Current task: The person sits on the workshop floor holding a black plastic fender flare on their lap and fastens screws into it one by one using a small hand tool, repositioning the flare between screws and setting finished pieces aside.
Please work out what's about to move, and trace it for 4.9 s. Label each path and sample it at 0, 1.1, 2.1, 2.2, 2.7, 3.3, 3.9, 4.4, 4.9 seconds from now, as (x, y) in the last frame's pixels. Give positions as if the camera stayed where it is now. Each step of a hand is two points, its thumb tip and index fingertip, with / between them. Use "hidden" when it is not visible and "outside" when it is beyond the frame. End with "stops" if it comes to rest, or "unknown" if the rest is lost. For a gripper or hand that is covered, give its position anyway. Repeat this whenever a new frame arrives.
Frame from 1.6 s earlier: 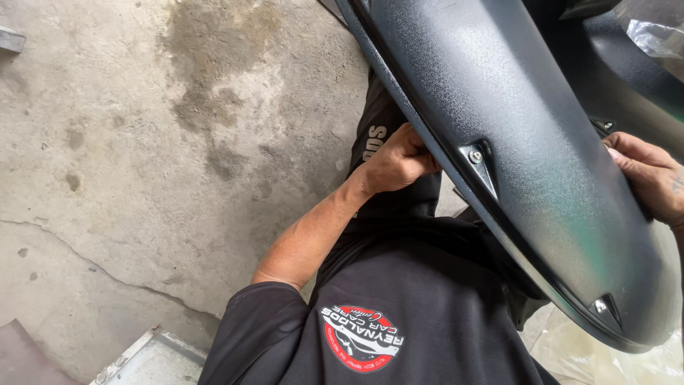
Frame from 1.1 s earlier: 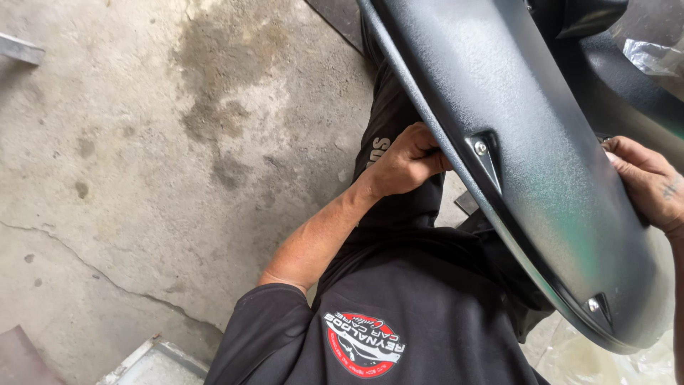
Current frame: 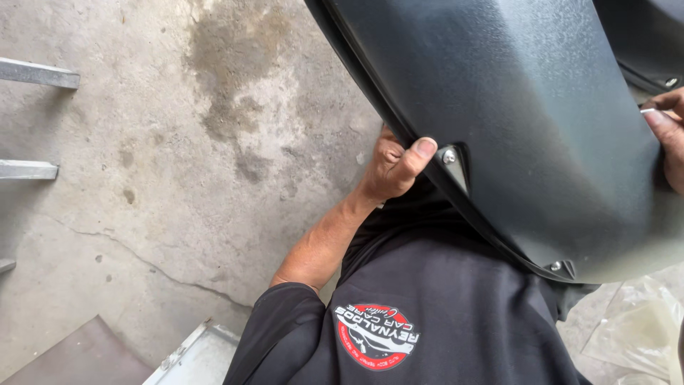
black plastic fender flare: (540, 128) (487, 131) (474, 110) (474, 109) (481, 111) (494, 150) (490, 145) (502, 142) (502, 136)
small silver hex key: (648, 110) (488, 138) (418, 135) (417, 133) (430, 143) (412, 144) hidden hidden (434, 138)
silver screw: (449, 156) (421, 149) (393, 149) (392, 147) (404, 148) (401, 149) (405, 147) (407, 143) (409, 139)
left hand: (427, 137)/(416, 164) (402, 134)/(387, 166) (401, 129)/(391, 165) (400, 129)/(390, 165) (404, 130)/(390, 163) (390, 134)/(392, 156) (381, 160)/(397, 140) (397, 145)/(398, 151) (398, 145)/(405, 146)
right hand: (653, 111)/(648, 111) (485, 143)/(491, 134) (429, 123)/(425, 123) (426, 124)/(425, 123) (440, 162)/(454, 136) (413, 130)/(406, 131) (433, 152)/(415, 132) (436, 147)/(438, 124) (430, 152)/(403, 148)

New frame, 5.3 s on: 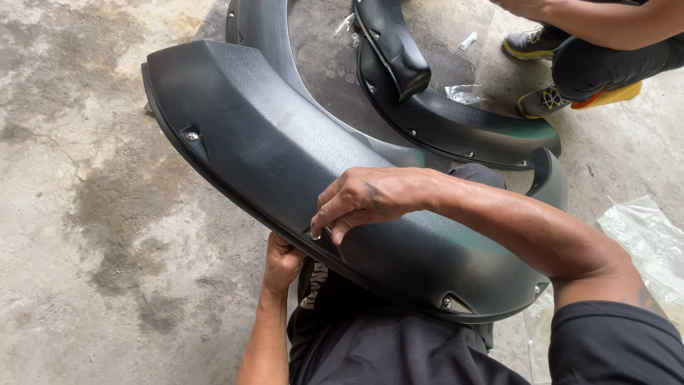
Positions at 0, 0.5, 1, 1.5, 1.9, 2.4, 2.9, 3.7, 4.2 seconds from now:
black plastic fender flare: (390, 219) (384, 219) (385, 223) (382, 226) (363, 235) (364, 228) (372, 225) (356, 226) (352, 234)
left hand: (314, 241)/(316, 239) (312, 242)/(317, 245) (314, 242)/(316, 245) (304, 248)/(302, 258) (295, 248)/(297, 232) (296, 248)/(298, 249) (298, 240)/(302, 252) (286, 257)/(294, 241) (286, 246)/(283, 218)
right hand: (338, 245)/(316, 236) (337, 248)/(344, 226) (307, 216)/(347, 227) (317, 211)/(300, 215) (320, 242)/(318, 231) (318, 242)/(327, 228) (314, 224)/(315, 231) (309, 247)/(299, 246) (315, 255)/(294, 248)

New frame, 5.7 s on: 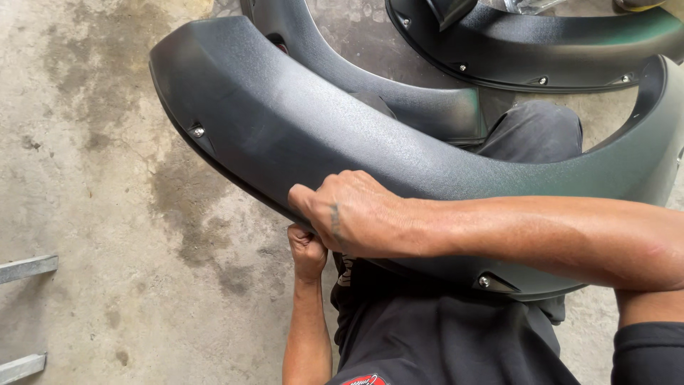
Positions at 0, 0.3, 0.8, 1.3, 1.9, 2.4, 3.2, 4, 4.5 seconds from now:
black plastic fender flare: (390, 192) (398, 193) (404, 196) (405, 175) (404, 170) (409, 157) (424, 160) (430, 155) (431, 159)
small silver hex key: hidden hidden hidden (337, 203) (365, 184) (371, 189) (364, 188) (366, 185) (368, 184)
silver screw: hidden hidden hidden (325, 219) (364, 204) (372, 191) (353, 199) (360, 191) (362, 191)
left hand: (323, 231)/(326, 241) (327, 228)/(324, 243) (333, 223)/(338, 227) (349, 216)/(351, 208) (356, 215)/(357, 210) (363, 205)/(366, 205) (368, 202)/(372, 203) stops
right hand: (309, 224)/(318, 211) (314, 219)/(311, 206) (317, 218)/(320, 221) (328, 189)/(342, 192) (352, 147)/(364, 165) (356, 186)/(361, 181) (374, 191)/(371, 179) (376, 190)/(375, 179) (379, 190)/(381, 178)

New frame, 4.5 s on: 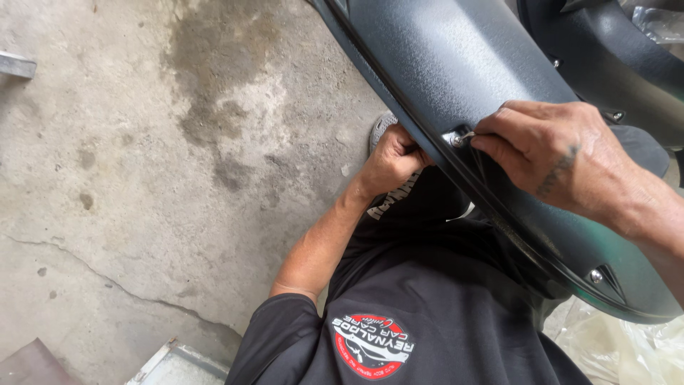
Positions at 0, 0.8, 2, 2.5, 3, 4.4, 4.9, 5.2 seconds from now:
black plastic fender flare: (532, 139) (533, 137) (532, 139) (537, 140) (538, 145) (556, 131) (560, 142) (566, 132)
small silver hex key: (469, 135) (477, 166) (471, 131) (473, 134) (478, 130) (489, 126) (487, 133) (492, 128)
silver screw: (457, 139) (452, 134) (459, 136) (463, 138) (466, 139) (479, 132) (479, 140) (480, 134)
left hand: (439, 153)/(442, 159) (437, 145)/(440, 150) (439, 152)/(441, 159) (446, 149)/(443, 153) (444, 150)/(445, 152) (459, 151)/(463, 153) (461, 152)/(464, 160) (463, 152)/(470, 152)
right hand: (480, 146)/(486, 135) (455, 134)/(469, 143) (481, 141)/(482, 130) (472, 138)/(488, 138) (484, 136)/(495, 135) (518, 139)/(491, 119) (524, 139)/(492, 121) (503, 138)/(505, 122)

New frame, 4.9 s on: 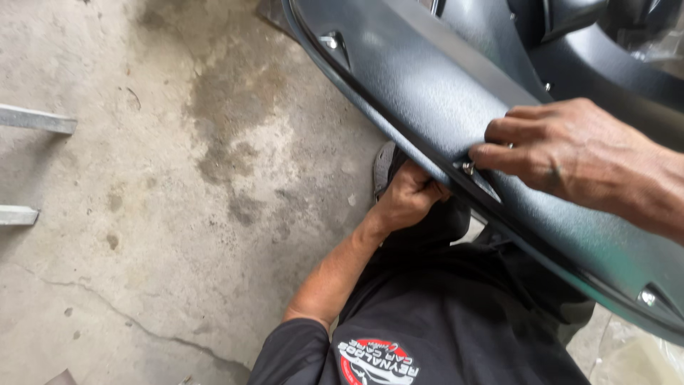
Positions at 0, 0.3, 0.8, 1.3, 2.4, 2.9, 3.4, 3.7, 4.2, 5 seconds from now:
black plastic fender flare: (545, 166) (547, 157) (555, 158) (516, 201) (487, 239) (519, 209) (529, 197) (531, 205) (521, 215) (515, 206)
small silver hex key: (473, 161) (477, 157) (477, 161) hidden hidden hidden (467, 205) (459, 203) (453, 217) (459, 217)
silver screw: (467, 168) (466, 163) (470, 164) (430, 205) hidden (435, 216) (455, 216) (449, 213) (444, 226) (448, 223)
left hand: (454, 180)/(457, 187) (455, 180)/(460, 179) (465, 172)/(460, 184) (424, 216)/(429, 217) (385, 261)/(389, 249) (413, 232)/(422, 226) (441, 228)/(446, 231) (435, 222)/(436, 222) (433, 232)/(431, 245) (434, 242)/(441, 251)
right hand: (508, 165)/(477, 151) (488, 166)/(488, 151) (485, 164)/(494, 155) (459, 213)/(449, 201) (443, 253)/(452, 240) (471, 234)/(450, 203) (483, 212)/(473, 192) (477, 212)/(476, 197) (460, 227)/(476, 215) (461, 231)/(474, 220)

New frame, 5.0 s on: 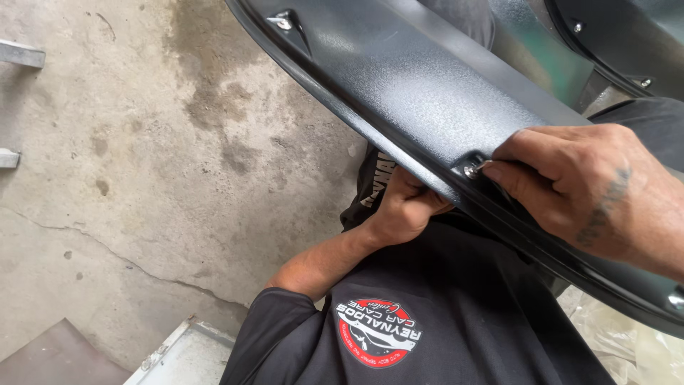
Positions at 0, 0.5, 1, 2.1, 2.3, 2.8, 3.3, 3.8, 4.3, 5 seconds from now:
black plastic fender flare: (545, 155) (547, 163) (545, 164) (537, 168) (534, 173) (532, 174) (526, 177) (523, 175) (524, 178) (529, 175)
small silver hex key: (483, 165) (479, 174) (479, 173) (465, 168) (456, 169) (506, 188) (462, 182) (453, 174) (463, 186) (492, 204)
silver screw: (470, 171) (465, 178) (466, 180) (457, 176) (449, 175) (454, 181) (452, 186) (447, 181) (449, 185) (452, 185)
left hand: (449, 193)/(456, 203) (435, 197)/(447, 187) (440, 211)/(460, 187) (446, 188)/(450, 195) (440, 184)/(441, 194) (444, 195)/(450, 191) (435, 207)/(436, 205) (431, 199)/(437, 184) (429, 206)/(435, 195) (436, 203)/(447, 199)
right hand: (485, 180)/(499, 169) (493, 190)/(496, 176) (496, 189)/(490, 166) (461, 180)/(490, 175) (456, 174)/(477, 176) (484, 178)/(491, 170) (497, 191)/(470, 174) (483, 189)/(469, 170) (493, 208)/(466, 179) (472, 191)/(481, 181)

